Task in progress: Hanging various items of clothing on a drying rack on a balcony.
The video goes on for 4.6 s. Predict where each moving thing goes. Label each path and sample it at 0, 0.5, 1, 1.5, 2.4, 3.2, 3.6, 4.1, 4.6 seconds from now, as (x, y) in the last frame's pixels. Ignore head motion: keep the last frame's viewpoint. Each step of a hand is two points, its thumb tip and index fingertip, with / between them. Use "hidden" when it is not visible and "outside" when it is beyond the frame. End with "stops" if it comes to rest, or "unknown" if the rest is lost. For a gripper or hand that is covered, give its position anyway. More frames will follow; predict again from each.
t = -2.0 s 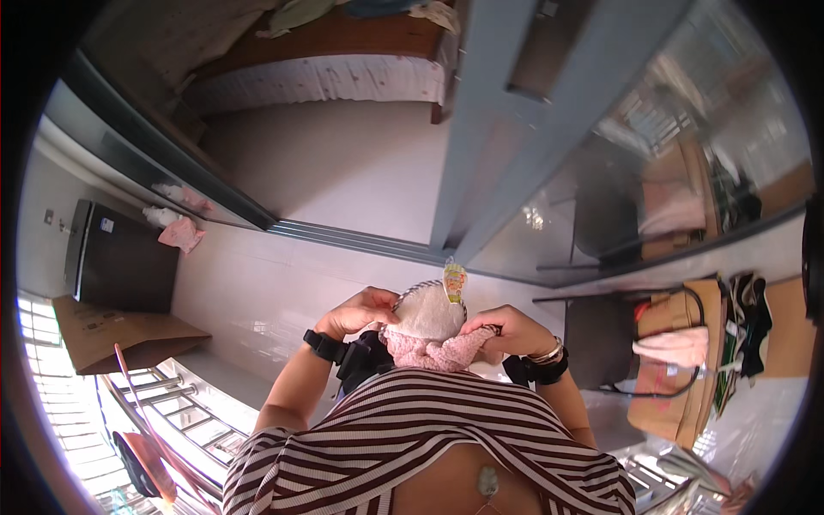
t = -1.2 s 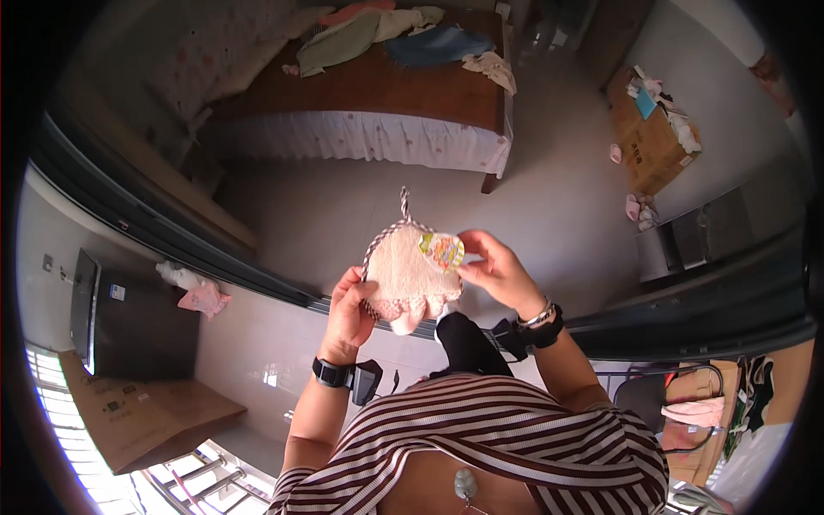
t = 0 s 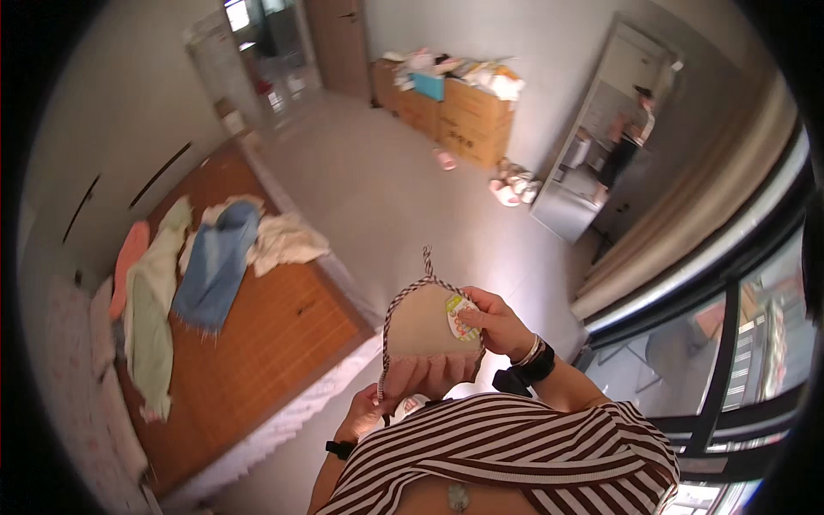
pink hand towel with striped trim: (431, 345) (457, 252) (413, 198) (401, 135) (364, 59) (326, 47) (311, 46) (297, 45) (289, 41)
left hand: (396, 400)/(393, 397) (406, 302)/(404, 303) (403, 250)/(401, 250) (369, 189)/(363, 195) (339, 189)/(336, 195) (321, 47)/(321, 47) (304, 50)/(304, 50) (291, 47)/(292, 47) (284, 41)/(285, 41)
right hand: (462, 313)/(447, 301) (492, 200)/(483, 195) (433, 145)/(423, 147) (416, 92)/(411, 94) (367, 52)/(364, 54) (331, 46)/(328, 47) (313, 42)/(310, 44) (301, 43)/(299, 44) (293, 40)/(290, 42)

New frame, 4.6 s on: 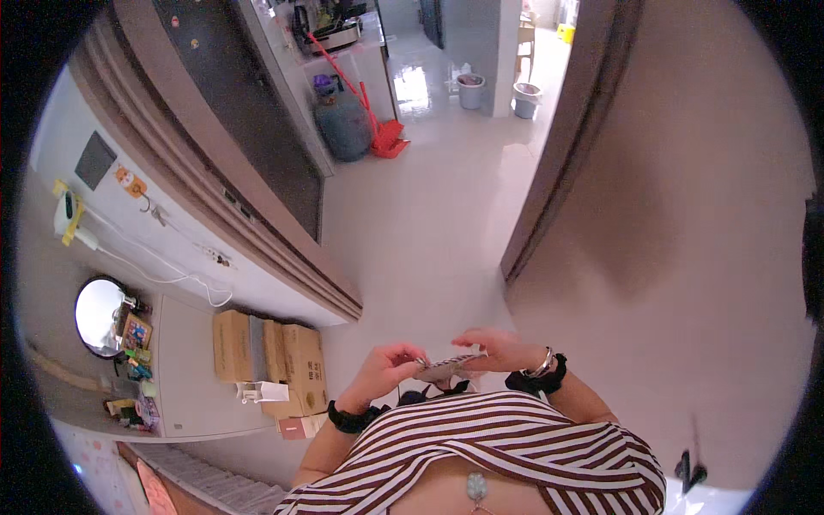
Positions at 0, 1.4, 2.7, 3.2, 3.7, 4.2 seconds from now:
pink hand towel with striped trim: (444, 372) (338, 25) (298, 29) (306, 29) (297, 36) (293, 42)
left hand: (418, 365)/(424, 361) (303, 34)/(303, 35) (274, 28)/(272, 29) (273, 18)/(271, 21) (265, 31)/(263, 32) (258, 36)/(257, 37)
right hand: (465, 366)/(455, 347) (419, 96)/(419, 96) (372, 79)/(371, 80) (370, 91)/(369, 92) stops

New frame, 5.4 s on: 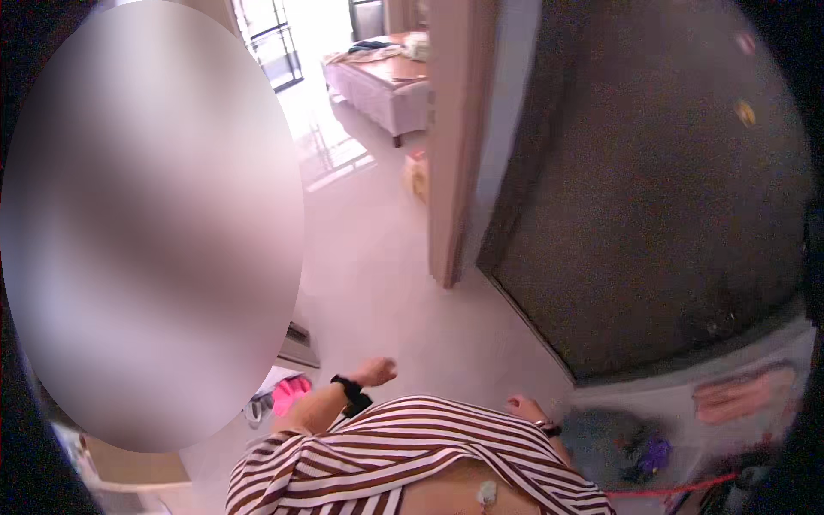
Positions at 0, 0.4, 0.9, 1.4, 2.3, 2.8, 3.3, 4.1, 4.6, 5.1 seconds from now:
left hand: (394, 377)/(390, 368) (343, 417)/(337, 418) (314, 314)/(314, 318) (283, 286)/(281, 289) (271, 187)/(271, 190) (268, 137)/(268, 140) (276, 117)/(276, 120) (278, 90)/(278, 93) (280, 83)/(280, 85) (273, 77)/(273, 80)
right hand: (507, 407)/(511, 404) (494, 389)/(501, 390) (408, 265)/(414, 268) (408, 231)/(414, 233) (349, 120)/(352, 121) (349, 119)/(353, 122) (344, 92)/(347, 93) (334, 82)/(336, 83) (334, 65)/(335, 66) (317, 61)/(319, 62)

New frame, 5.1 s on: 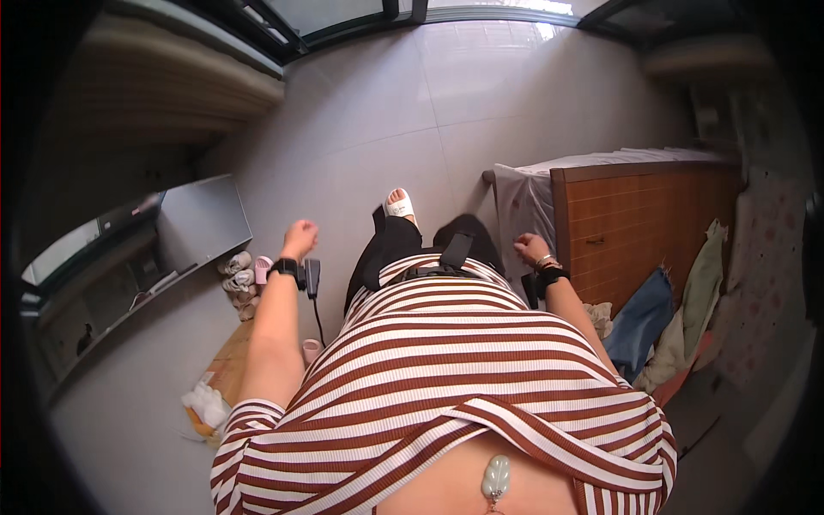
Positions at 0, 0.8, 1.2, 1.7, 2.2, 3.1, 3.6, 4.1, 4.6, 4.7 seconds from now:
left hand: (317, 227)/(315, 229) (458, 85)/(446, 87) (432, 62)/(413, 76) (368, 132)/(367, 137) (356, 148)/(361, 157) outside unknown
right hand: (513, 243)/(515, 242) (538, 99)/(539, 97) (547, 84)/(550, 86) (534, 76)/(536, 78) (526, 69)/(527, 71) (573, 155)/(572, 163) (608, 101)/(607, 105) (595, 55)/(594, 58) (599, 19)/(599, 21) (591, 7)/(591, 9)

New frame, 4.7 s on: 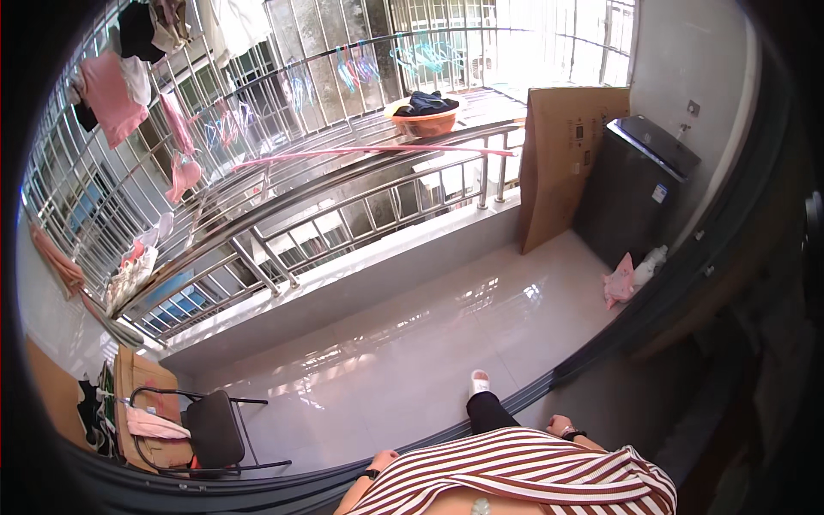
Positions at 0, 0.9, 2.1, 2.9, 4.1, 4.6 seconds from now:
dark navy drawstring shorts: (427, 102) (427, 102) (429, 72) (290, 202) (269, 297) (272, 274)
left hand: (402, 458)/(398, 457) (356, 394)/(358, 398) (329, 337)/(328, 339) (278, 231)/(272, 232) (243, 299)/(248, 298) (246, 295)/(248, 302)
right hand: (548, 428)/(549, 424) (438, 153)/(444, 142) (445, 52)/(443, 52) (302, 163)/(301, 164) (288, 121)/(293, 125) (294, 97)/(297, 96)

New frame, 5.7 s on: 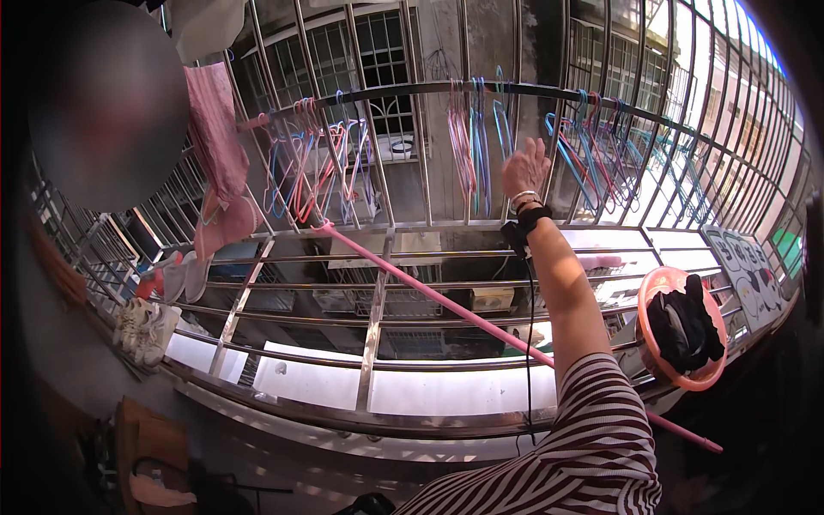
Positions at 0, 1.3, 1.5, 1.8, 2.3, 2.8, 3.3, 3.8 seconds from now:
dark navy drawstring shorts: (367, 506) outside outside outside outside outside outside outside
teal clothes hanger: (503, 131) (475, 496) (385, 506) (403, 494) (414, 488) (423, 494) outside outside
right hand: (510, 161)/(516, 160) (501, 493)/(487, 479) outside/(402, 509) (392, 492)/(382, 476) (368, 489)/(352, 472) (388, 493)/(399, 480) outside outside

